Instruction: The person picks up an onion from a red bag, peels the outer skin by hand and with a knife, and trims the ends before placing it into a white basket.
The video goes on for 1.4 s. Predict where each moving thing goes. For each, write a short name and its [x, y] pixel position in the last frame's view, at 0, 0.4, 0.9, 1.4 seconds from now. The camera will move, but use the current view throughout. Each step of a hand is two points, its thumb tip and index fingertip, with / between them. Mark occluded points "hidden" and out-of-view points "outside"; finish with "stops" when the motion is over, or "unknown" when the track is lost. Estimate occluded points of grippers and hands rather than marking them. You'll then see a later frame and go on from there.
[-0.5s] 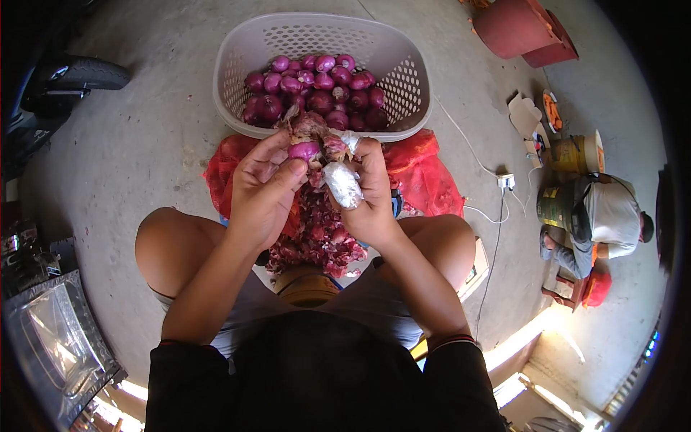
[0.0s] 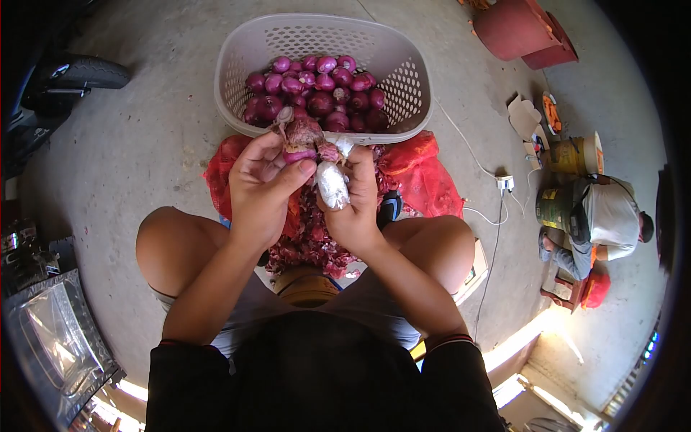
left hand: [302, 161]/[292, 130] [296, 163]/[297, 132] [280, 157]/[292, 126] [272, 153]/[282, 115]
right hand: [314, 180]/[327, 143] [334, 172]/[335, 143] [345, 169]/[340, 145] [339, 174]/[333, 146]

